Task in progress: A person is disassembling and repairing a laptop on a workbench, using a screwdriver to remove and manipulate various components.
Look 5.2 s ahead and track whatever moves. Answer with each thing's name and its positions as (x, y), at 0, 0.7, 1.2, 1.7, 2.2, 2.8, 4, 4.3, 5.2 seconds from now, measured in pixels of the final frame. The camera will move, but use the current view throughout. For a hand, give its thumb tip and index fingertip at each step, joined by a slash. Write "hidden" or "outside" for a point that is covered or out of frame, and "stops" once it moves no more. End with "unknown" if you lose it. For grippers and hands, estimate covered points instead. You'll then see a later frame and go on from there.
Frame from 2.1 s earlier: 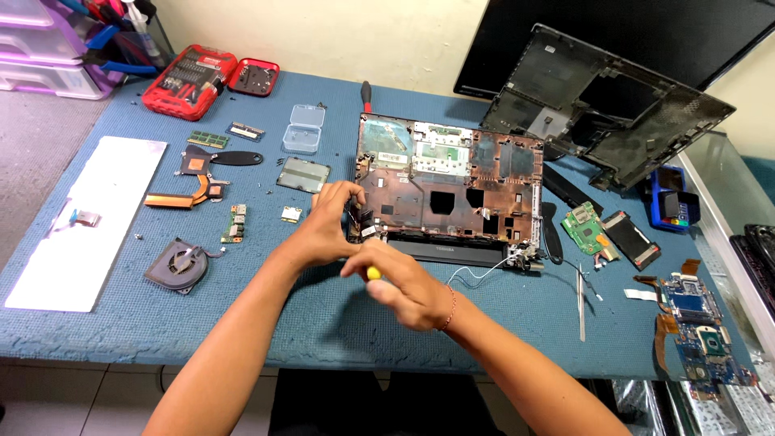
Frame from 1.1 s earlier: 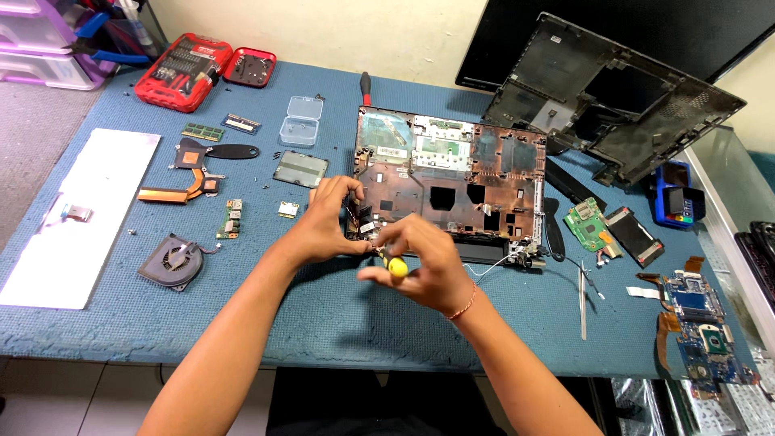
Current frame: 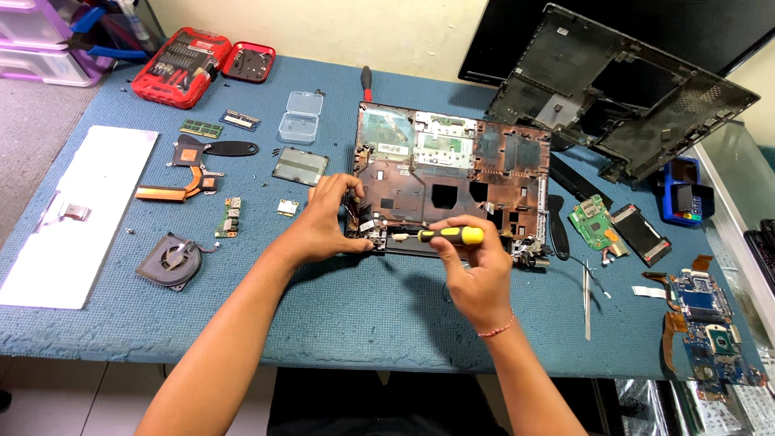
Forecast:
yellow and black screwdriver: (446, 235) (424, 238) (413, 241) (401, 242) (389, 239) hidden (386, 252) (388, 251) (391, 246)
right hand: (437, 238)/(451, 222) (410, 242)/(423, 224) (399, 247)/(410, 231) (388, 250)/(391, 233) (382, 247)/(379, 234) (343, 273)/(351, 262) (362, 285)/(368, 260) (374, 246)/(342, 256) (359, 262)/(370, 251)

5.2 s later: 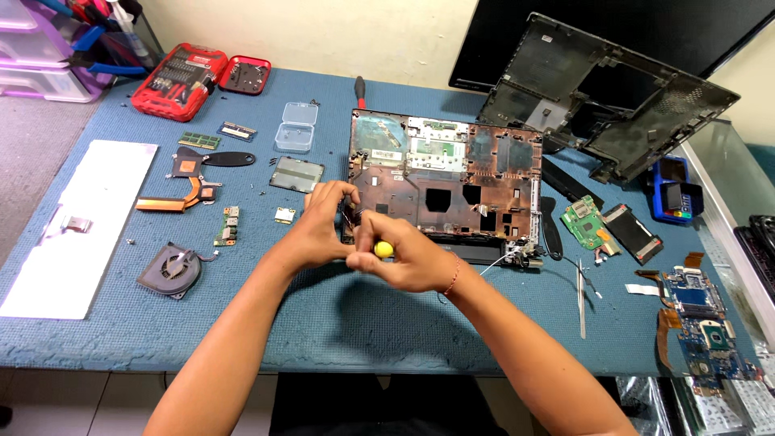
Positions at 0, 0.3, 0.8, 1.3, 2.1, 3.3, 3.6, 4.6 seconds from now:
yellow and black screwdriver: (383, 249) (366, 256) hidden hidden (370, 256) (372, 263) (380, 254) hidden
right hand: (351, 265)/(362, 255) (358, 265)/(341, 272) (359, 253)/(342, 261) (362, 247)/(336, 259) (365, 263)/(341, 263) (360, 278)/(342, 276) (372, 268)/(357, 257) (374, 271)/(354, 273)

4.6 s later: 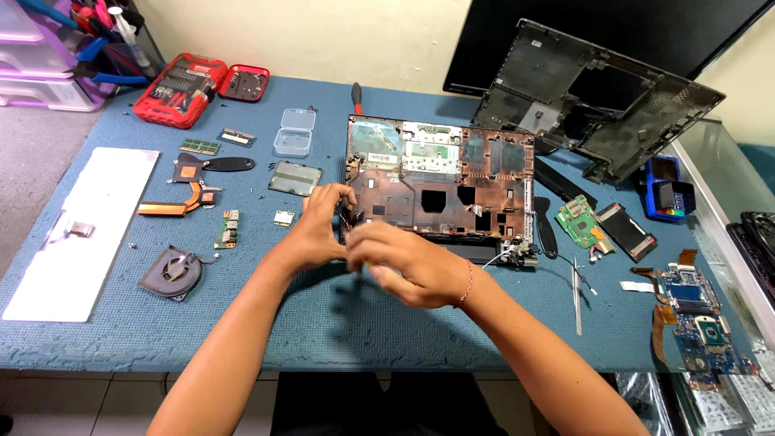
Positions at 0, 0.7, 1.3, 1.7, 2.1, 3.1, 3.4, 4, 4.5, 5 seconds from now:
yellow and black screwdriver: hidden (365, 257) (389, 232) (373, 253) (366, 252) (456, 241) (455, 248) (443, 289) (451, 297) (455, 304)
open laptop chassis with copper-coloured interior: (438, 190) (440, 191) (439, 192) (439, 191) (439, 191) (435, 205) stops
left hand: (363, 257)/(355, 203) (365, 253)/(356, 205) (363, 257)/(355, 207) (360, 258)/(355, 207) (359, 254)/(355, 206) (362, 261)/(348, 213) (367, 261)/(356, 213) (388, 297)/(390, 287) (384, 299)/(384, 298) (391, 311)/(386, 303)
right hand: (370, 267)/(351, 270) (354, 270)/(362, 252) (364, 248)/(370, 228) (367, 262)/(354, 248) (355, 268)/(358, 245) (502, 230)/(480, 225) (502, 239)/(480, 233) (483, 286)/(463, 282) (471, 299)/(469, 285) (472, 308)/(472, 291)

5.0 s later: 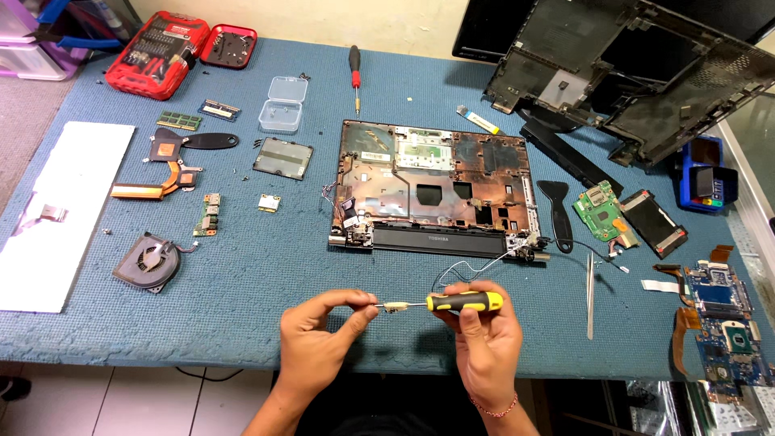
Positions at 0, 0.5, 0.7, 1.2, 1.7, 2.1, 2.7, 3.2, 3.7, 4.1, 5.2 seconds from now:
yellow and black screwdriver: (448, 303) (454, 301) (473, 259) (439, 136) (421, 119) (434, 97) (446, 73) (358, 153) (358, 184) (352, 194) hidden
open laptop chassis with copper-coloured interior: (435, 190) (435, 190) (435, 190) (425, 181) (434, 186) (437, 179) (437, 170) stops
left hand: (374, 311)/(369, 302) (378, 315)/(367, 271) (355, 260)/(367, 230) (347, 236)/(336, 228) (338, 216)/(335, 215) (333, 178)/(325, 152) (338, 227)/(330, 159) (338, 224)/(334, 155) (340, 223)/(335, 155) (338, 222)/(334, 157) (336, 214)/(336, 157)
right hand: (466, 310)/(468, 289) (476, 312)/(480, 290) (491, 266)/(496, 238) (415, 136)/(423, 116) (423, 137)/(429, 127) (432, 116)/(437, 104) (442, 90)/(443, 78) (358, 154)/(368, 128) (349, 195)/(362, 169) (338, 210)/(349, 184) (343, 242)/(350, 228)

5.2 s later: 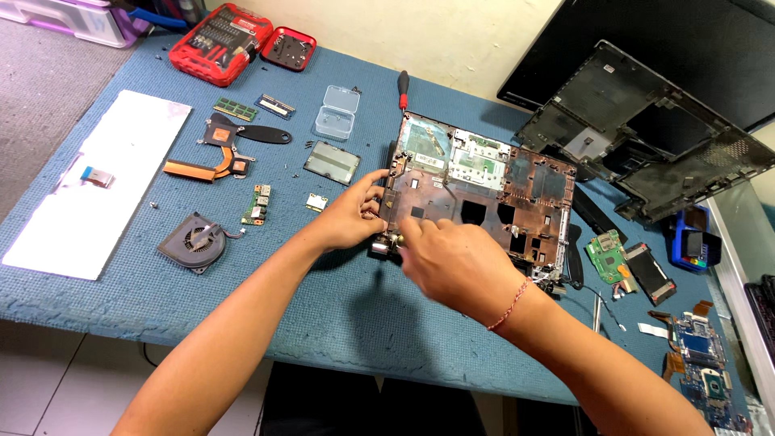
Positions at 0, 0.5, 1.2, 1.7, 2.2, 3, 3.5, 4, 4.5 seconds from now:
yellow and black screwdriver: hidden (406, 243) hidden hidden (434, 232) (425, 234) (414, 236) hidden hidden
right hand: (411, 255)/(419, 244) (404, 253)/(426, 241) (404, 247)/(423, 231) (406, 240)/(435, 240) (425, 244)/(426, 226) (416, 245)/(415, 228) (418, 248)/(421, 235) (399, 248)/(422, 243) (402, 251)/(425, 243)

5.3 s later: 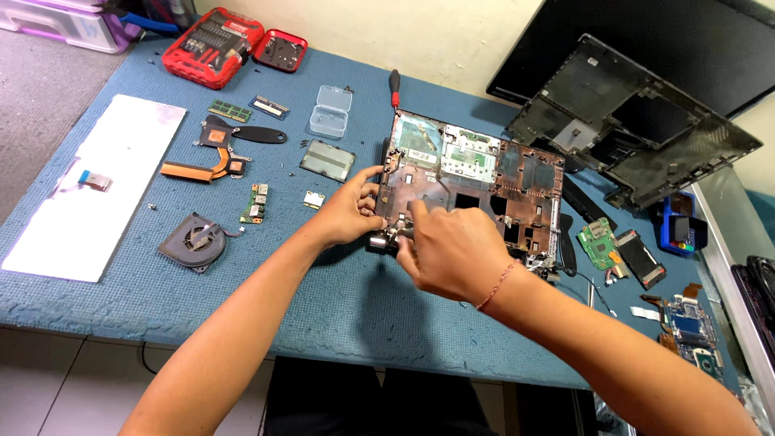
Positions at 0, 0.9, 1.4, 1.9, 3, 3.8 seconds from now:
yellow and black screwdriver: hidden hidden (475, 176) (576, 181) (619, 185) (571, 256)
open laptop chassis with copper-coloured interior: (469, 195) (467, 196) (468, 197) (478, 197) (479, 195) (531, 199)
left hand: (382, 226)/(382, 169) (383, 227)/(383, 169) (377, 216)/(380, 172) (372, 216)/(393, 189) (363, 176)/(376, 171) (494, 246)/(498, 219)
right hand: (407, 244)/(427, 229) (406, 232)/(420, 228) (495, 190)/(490, 173) (588, 201)/(569, 194) (570, 194)/(589, 192) (590, 275)/(572, 278)

